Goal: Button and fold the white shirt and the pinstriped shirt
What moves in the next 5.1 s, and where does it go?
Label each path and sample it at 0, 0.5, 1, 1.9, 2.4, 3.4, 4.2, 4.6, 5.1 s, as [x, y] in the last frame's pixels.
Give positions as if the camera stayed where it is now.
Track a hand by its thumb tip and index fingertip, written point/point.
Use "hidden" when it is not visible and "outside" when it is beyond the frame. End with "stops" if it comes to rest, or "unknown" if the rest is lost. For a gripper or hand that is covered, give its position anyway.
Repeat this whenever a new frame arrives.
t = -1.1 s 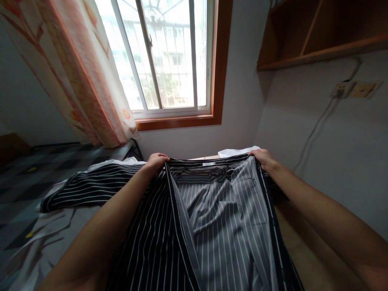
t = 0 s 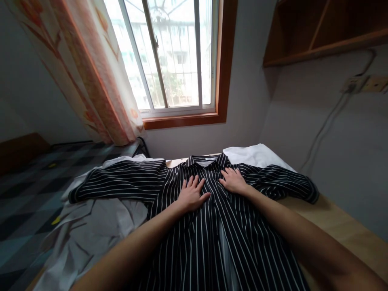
black pinstriped shirt: [206, 222] [206, 216] stops
left hand: [211, 195]/[205, 181] [199, 163]/[201, 164] [201, 163]/[202, 163] [200, 166]/[203, 159] [201, 164]/[203, 165] [201, 165]/[204, 164] [202, 164]/[203, 163] stops
right hand: [220, 179]/[221, 173] [205, 161]/[213, 160] [207, 161]/[206, 159] [206, 165]/[206, 162] stops

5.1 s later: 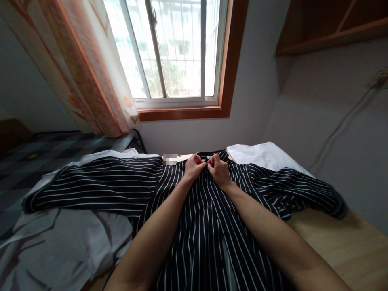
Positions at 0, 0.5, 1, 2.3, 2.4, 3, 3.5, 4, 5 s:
black pinstriped shirt: [206, 222] [206, 221] [208, 219] [205, 218] [208, 218] [215, 245] [214, 249] [207, 237] [210, 235]
left hand: [205, 164]/[200, 162] [200, 163]/[203, 162] [199, 164]/[199, 158] [206, 169]/[204, 159] [206, 169]/[201, 159] [210, 189]/[205, 175] [213, 214]/[210, 192] [201, 179]/[199, 177] [206, 177]/[204, 180]
right hand: [209, 163]/[210, 163] [209, 163]/[216, 160] [218, 163]/[222, 158] [208, 167]/[210, 158] [209, 170]/[211, 161] [235, 246]/[225, 214] [225, 197]/[228, 198] [208, 179]/[209, 180] [214, 177]/[214, 177]

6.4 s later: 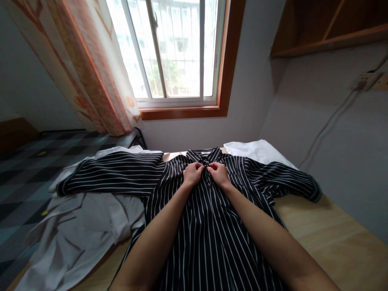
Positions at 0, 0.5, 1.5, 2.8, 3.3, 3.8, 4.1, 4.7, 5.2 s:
black pinstriped shirt: [206, 217] [206, 216] [206, 217] [211, 223] [212, 230] stops
left hand: [203, 166]/[203, 168] [203, 167]/[203, 169] [204, 165]/[205, 167] [198, 176]/[198, 167] [209, 194]/[203, 192] [210, 185]/[207, 185] [210, 186]/[208, 187] [208, 183]/[209, 186] [209, 183]/[211, 185]
right hand: [208, 167]/[207, 166] [209, 168]/[206, 167] [207, 169]/[205, 169] [220, 174]/[220, 166] [211, 186]/[213, 185] [215, 183]/[214, 183] [215, 185]/[212, 183] stops

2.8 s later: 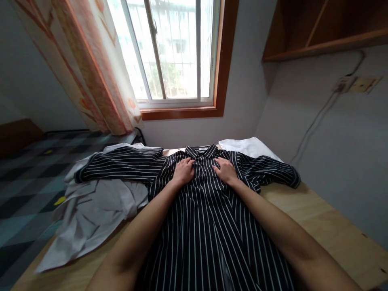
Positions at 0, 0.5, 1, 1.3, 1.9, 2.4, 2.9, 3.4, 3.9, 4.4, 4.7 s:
left hand: [194, 168]/[194, 162] [203, 183]/[198, 182] [205, 176]/[202, 176] [204, 177]/[203, 178] [203, 174]/[204, 177] [203, 174]/[205, 176] [204, 173]/[206, 175] [204, 175]/[206, 176] [205, 176]/[203, 169] [200, 167]/[196, 161] [199, 164]/[195, 158]
right hand: [213, 166]/[214, 160] [206, 177]/[207, 176] [209, 175]/[208, 175] [209, 176]/[207, 175] [208, 175]/[206, 174] [208, 175]/[205, 174] [207, 176]/[206, 177] [208, 173]/[206, 175] [216, 174]/[218, 165] [211, 167]/[213, 159] [212, 164]/[214, 156]

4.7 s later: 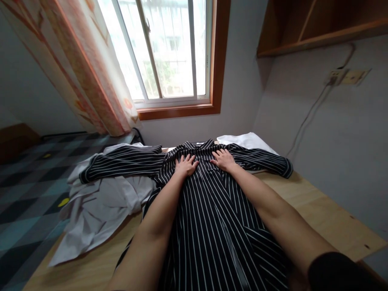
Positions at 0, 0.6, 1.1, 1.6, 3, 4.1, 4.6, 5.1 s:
left hand: [198, 161]/[194, 155] [204, 176]/[203, 166] [204, 189]/[201, 177] [198, 173]/[200, 174] [203, 171]/[204, 174] [203, 172]/[202, 169] stops
right hand: [210, 160]/[212, 152] [210, 181]/[208, 177] [203, 175]/[207, 172] [202, 175]/[207, 175] [208, 169]/[205, 171] stops

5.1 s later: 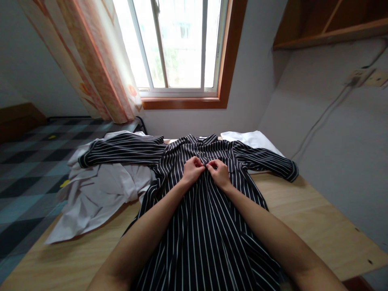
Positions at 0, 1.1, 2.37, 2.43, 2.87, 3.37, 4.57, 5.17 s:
black pinstriped shirt: [205, 196] [205, 192] [203, 183] [203, 183] [204, 184] [205, 192] [206, 183] [207, 182]
left hand: [204, 168]/[202, 166] [198, 166]/[194, 155] [148, 125]/[143, 126] [153, 128]/[148, 127] [204, 245]/[212, 207] [195, 235]/[196, 242] [144, 241]/[156, 234] [185, 242]/[194, 235]
right hand: [208, 165]/[208, 167] [223, 158]/[223, 153] unknown

